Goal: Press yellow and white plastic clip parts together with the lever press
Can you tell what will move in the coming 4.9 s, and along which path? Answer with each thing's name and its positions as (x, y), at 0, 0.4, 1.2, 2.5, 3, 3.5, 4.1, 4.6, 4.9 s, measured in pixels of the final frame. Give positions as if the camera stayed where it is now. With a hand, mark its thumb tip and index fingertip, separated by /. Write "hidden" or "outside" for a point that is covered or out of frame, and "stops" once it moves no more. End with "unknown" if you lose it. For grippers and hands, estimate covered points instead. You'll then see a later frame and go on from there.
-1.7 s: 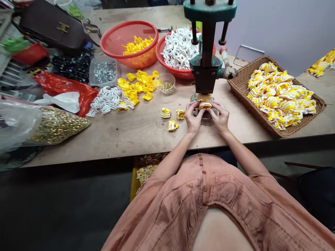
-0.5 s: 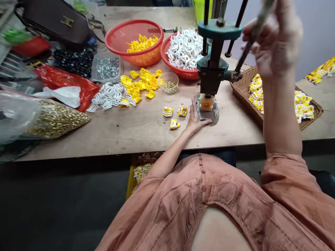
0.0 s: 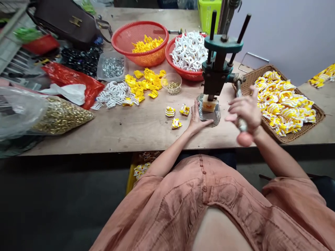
metal press lever with red knob: (241, 112) (233, 62) (228, 65) stops
yellow and white clip: (209, 107) (208, 105) hidden (165, 119) stops
yellow and white clip: (170, 111) (170, 111) (165, 109) (153, 114) stops
yellow and white clip: (185, 109) (185, 109) (173, 112) (164, 111) stops
yellow and white clip: (176, 123) (176, 123) (172, 123) (158, 124) stops
left hand: (213, 120)/(196, 98) (208, 104)/(207, 100) (177, 118)/(171, 106) (198, 90)/(201, 90) (202, 94)/(203, 95) unknown
right hand: (224, 112)/(229, 112) (237, 47)/(229, 59) (171, 114)/(169, 106) (218, 95)/(215, 94) (214, 99)/(210, 99) (210, 101)/(205, 95) (267, 88)/(272, 88) (207, 129)/(205, 122) (207, 120)/(205, 115)

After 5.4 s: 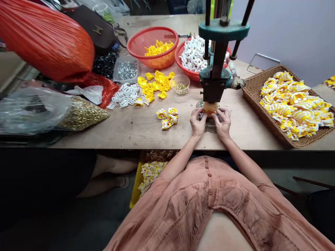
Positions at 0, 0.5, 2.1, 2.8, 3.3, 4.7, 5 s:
metal press lever with red knob: (232, 68) (232, 68) (237, 114) (250, 56) (232, 67) stops
yellow and white clip: (210, 111) (210, 110) (210, 112) (210, 112) (209, 116) (209, 130) (209, 130)
left hand: (207, 111)/(205, 108) (208, 113)/(206, 108) (216, 128)/(195, 103) (211, 119)/(199, 103) (207, 113)/(206, 113) (207, 134)/(207, 126) (210, 139)/(205, 128)
right hand: (213, 113)/(212, 110) (214, 112)/(212, 110) (220, 130)/(230, 132) (234, 79)/(236, 82) (246, 75)/(240, 85) (214, 134)/(212, 128) (211, 134)/(209, 130)

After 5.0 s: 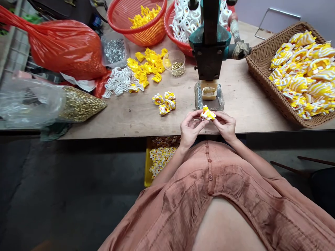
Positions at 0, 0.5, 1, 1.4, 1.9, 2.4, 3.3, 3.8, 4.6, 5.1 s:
metal press lever with red knob: (234, 29) (234, 29) (234, 29) (234, 29) (234, 29) (234, 29) (234, 29) (234, 29) outside (250, 93)
yellow and white clip: (208, 114) (206, 119) (204, 123) (156, 118) (150, 111) stops
left hand: (209, 123)/(203, 112) (203, 123)/(201, 113) (203, 125)/(201, 114) (157, 119)/(153, 113) (143, 105)/(133, 101) (151, 102)/(146, 94) (210, 104)/(206, 94) (206, 92)/(204, 88) (214, 112)/(195, 80) (214, 112)/(198, 81)
right hand: (210, 118)/(208, 114) (212, 119)/(208, 114) (212, 122)/(205, 118) (213, 123)/(208, 117) (289, 65)/(292, 49) (311, 64)/(321, 51) (214, 103)/(212, 95) (213, 92)/(212, 89) outside (220, 99)/(233, 96)

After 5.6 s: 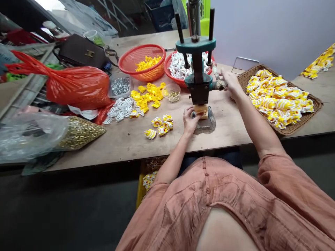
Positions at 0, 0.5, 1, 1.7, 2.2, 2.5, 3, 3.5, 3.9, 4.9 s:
metal press lever with red knob: (216, 73) (215, 73) (215, 73) (215, 73) (215, 73) (215, 73) (215, 73) (215, 73) (215, 73) (224, 114)
yellow and white clip: (150, 134) (150, 134) (150, 134) (149, 133) (156, 131) stops
yellow and white clip: (200, 112) (197, 123) (183, 128) (176, 125) (171, 123) stops
yellow and white clip: hidden hidden hidden hidden hidden (232, 101) (205, 123) (201, 113) stops
left hand: (202, 114)/(199, 110) (199, 129)/(200, 120) (184, 132)/(181, 125) (172, 125)/(161, 115) (159, 125)/(146, 122) (180, 124)/(177, 116) (206, 127)/(203, 119) (198, 115)/(197, 111) (198, 115)/(198, 112) (208, 131)/(194, 106)
right hand: (217, 65)/(214, 75) (217, 118)/(215, 119) (205, 134)/(200, 129) (255, 84)/(254, 84) unknown

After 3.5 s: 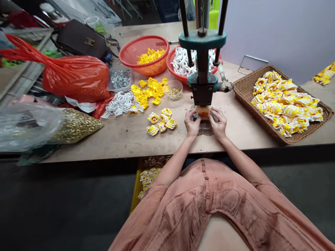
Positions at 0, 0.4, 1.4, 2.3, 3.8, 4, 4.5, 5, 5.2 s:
metal press lever with red knob: (222, 73) (222, 73) (227, 117) hidden (222, 71) stops
yellow and white clip: (203, 114) (204, 114) (203, 114) (203, 114) (175, 131) (175, 129) (173, 127) (170, 130) (170, 130)
yellow and white clip: hidden hidden hidden hidden hidden hidden (286, 84) (215, 127) (206, 120)
left hand: (200, 115)/(199, 111) (200, 116)/(200, 113) (209, 132)/(195, 105) (209, 131)/(197, 106) (176, 136)/(173, 128) (181, 135)/(178, 126) (179, 131)/(180, 124) (210, 130)/(211, 123) (202, 127)/(202, 119)
right hand: (209, 115)/(207, 111) (208, 115)/(207, 113) (210, 128)/(221, 127) unknown

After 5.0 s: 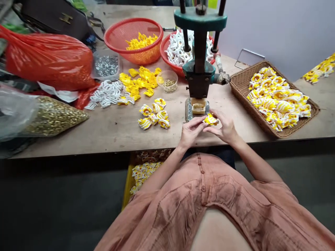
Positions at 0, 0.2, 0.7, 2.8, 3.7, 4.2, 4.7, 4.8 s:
yellow and white clip: (210, 121) (202, 114) (199, 107) (199, 108) (173, 116) (173, 113) (175, 110) (175, 110)
yellow and white clip: hidden hidden hidden hidden hidden hidden (221, 110) (211, 118)
left hand: (206, 124)/(207, 116) (197, 120)/(197, 112) (196, 108)/(194, 104) (199, 111)/(196, 104) (170, 118)/(175, 111) (169, 120)/(173, 112) (195, 125)/(198, 120) (200, 127)/(201, 118)
right hand: (204, 130)/(208, 111) (202, 119)/(203, 111) (202, 108)/(200, 105) (223, 40)/(217, 54) (261, 91)/(261, 87) unknown

